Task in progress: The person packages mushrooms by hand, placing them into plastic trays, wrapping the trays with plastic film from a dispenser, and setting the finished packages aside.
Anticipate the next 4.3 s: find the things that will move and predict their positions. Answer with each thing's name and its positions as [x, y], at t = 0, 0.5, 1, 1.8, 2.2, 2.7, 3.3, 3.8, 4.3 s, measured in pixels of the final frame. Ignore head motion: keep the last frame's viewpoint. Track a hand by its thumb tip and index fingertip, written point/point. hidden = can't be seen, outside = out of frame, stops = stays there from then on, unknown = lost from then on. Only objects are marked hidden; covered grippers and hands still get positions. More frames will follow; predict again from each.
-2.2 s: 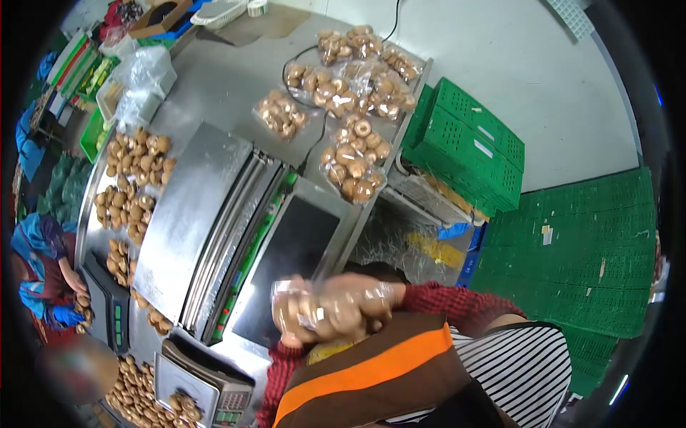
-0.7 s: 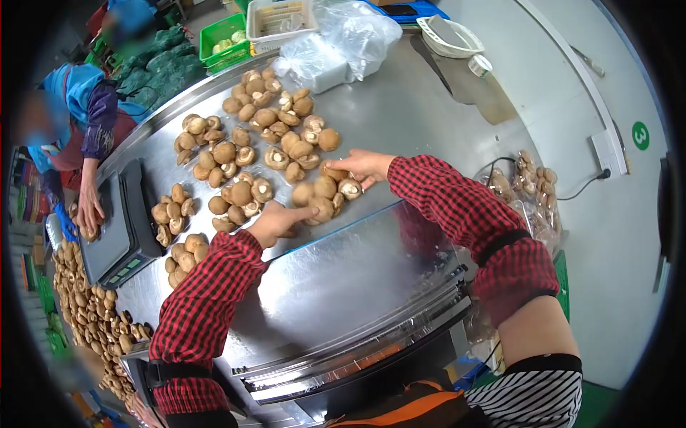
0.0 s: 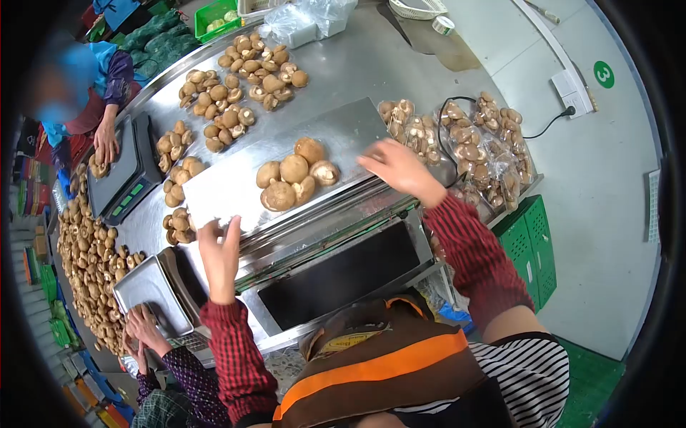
clear tray of mushrooms: [295, 174] [295, 174] [294, 179] [325, 248] [364, 284] [371, 347] [504, 165] [429, 132] [429, 132]
clear tray of mushrooms: [100, 164] [100, 164] [100, 164] [100, 164] [100, 164] [100, 164] [100, 164] [261, 171] [293, 175]
clear plastic wrapping film: [322, 230] [315, 245] [288, 164] [321, 221] [325, 230] stops
left hand: [242, 222]/[225, 224] [233, 271]/[231, 293] [278, 216]/[245, 170] [263, 252]/[271, 273] [314, 283]/[308, 296] [385, 323]/[388, 326] [368, 269]/[371, 254] [277, 220]/[233, 206] [270, 211]/[248, 178]
right hand: [358, 165]/[369, 165] [391, 192]/[408, 206] [314, 125]/[320, 138] [391, 219]/[383, 227] [425, 266]/[428, 272] [390, 332]/[377, 324] [500, 188]/[500, 184] [230, 132]/[235, 128] [331, 149]/[333, 145]

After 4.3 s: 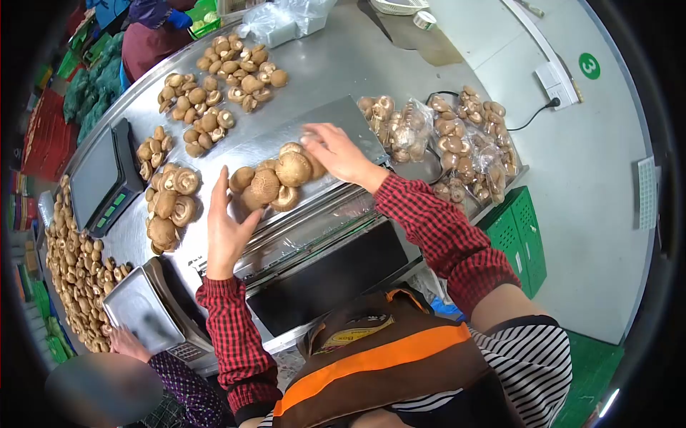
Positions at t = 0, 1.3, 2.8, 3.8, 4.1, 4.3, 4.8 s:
clear tray of mushrooms: [274, 178] [281, 183] [358, 290] [405, 296] [459, 171] [458, 169] [454, 164]
clear tray of mushrooms: [173, 207] [173, 207] [173, 207] [173, 207] [173, 207] [173, 207] [203, 191]
clear plastic wrapping film: [311, 232] [281, 173] [306, 235] stops
left hand: [253, 216]/[228, 183] [271, 209]/[241, 171] [300, 284]/[294, 296] [401, 309]/[410, 306] [314, 273]/[319, 265] [194, 275]/[177, 269] [227, 197]/[182, 180]
right hand: [312, 150]/[314, 144] [297, 124]/[299, 135] [418, 274]/[419, 281] [444, 278]/[434, 269] [480, 173]/[482, 173] [399, 111]/[402, 104] [206, 189]/[211, 172]

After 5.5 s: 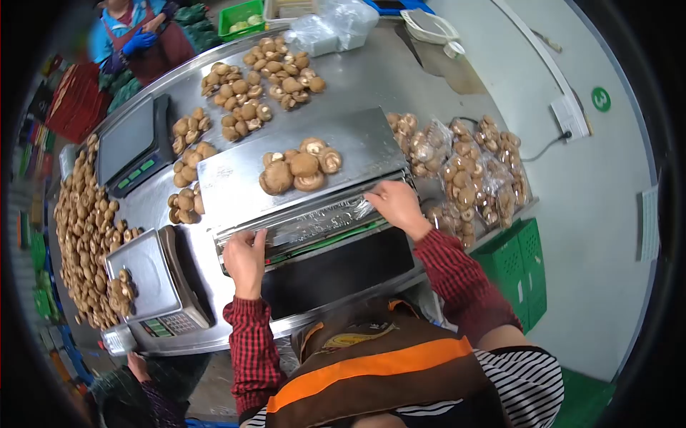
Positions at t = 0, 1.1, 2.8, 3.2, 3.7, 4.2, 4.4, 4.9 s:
clear tray of mushrooms: [299, 167] [307, 179] [347, 334] [357, 317] [401, 172] [421, 72] stops
clear plastic wrapping film: [316, 224] [305, 165] [314, 234] stops
left hand: [262, 233]/[254, 243] [291, 202]/[267, 153] [354, 289]/[367, 292] [400, 306]/[413, 310] [179, 228]/[185, 223] [179, 141]/[172, 141] [186, 136]/[176, 140] [193, 128]/[182, 133]
right hand: [369, 194]/[377, 197] [327, 136]/[343, 150] [383, 330]/[376, 320] [414, 325]/[416, 291] [411, 145]/[399, 145] [201, 109]/[209, 108] [196, 112]/[209, 118] [199, 114]/[212, 113]

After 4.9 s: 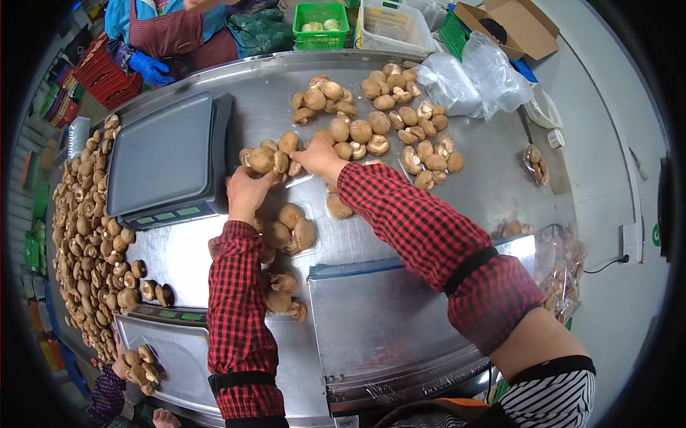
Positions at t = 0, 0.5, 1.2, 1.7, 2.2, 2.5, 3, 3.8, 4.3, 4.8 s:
clear tray of mushrooms: [272, 158] [341, 169] [477, 328] [477, 328] [481, 339] [491, 347] [504, 372] [485, 420] outside [585, 360]
clear plastic wrapping film: [407, 387] [407, 387] [407, 387] [480, 394] [444, 293] [449, 296] [436, 342] [425, 348] stops
left hand: [276, 174]/[252, 171] [327, 199]/[295, 180] [423, 387]/[399, 373] outside [452, 343]/[434, 304] [461, 367]/[448, 319] [430, 363]/[411, 376] [436, 400]/[422, 408] outside [498, 417]/[496, 411]
right hand: [288, 153]/[306, 154] [382, 172]/[387, 160] [522, 329]/[523, 313] [550, 343]/[552, 354] [508, 258]/[492, 263] [509, 289]/[498, 294] [524, 314]/[509, 311] [490, 394]/[485, 395] outside [566, 351]/[561, 343]

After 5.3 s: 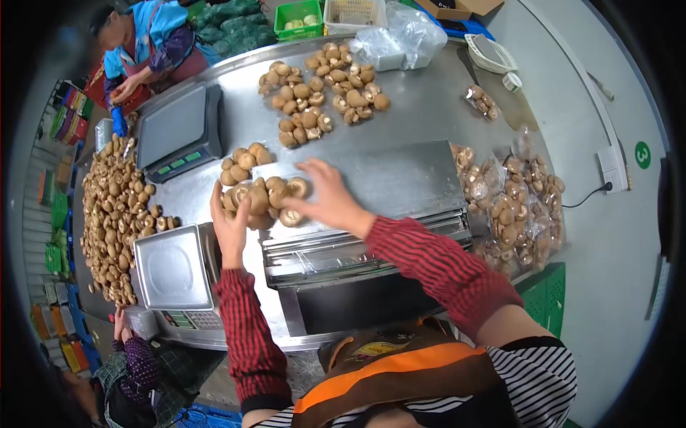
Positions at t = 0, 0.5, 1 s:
clear tray of mushrooms: [268, 200] [357, 195] [352, 196]
clear plastic wrapping film: [348, 258] [348, 258] [367, 247]
left hand: [248, 200]/[220, 183] [341, 193]/[302, 175] [305, 252]/[299, 270]
right hand: [288, 205]/[304, 165] [384, 197]/[385, 165] [439, 227]/[440, 242]

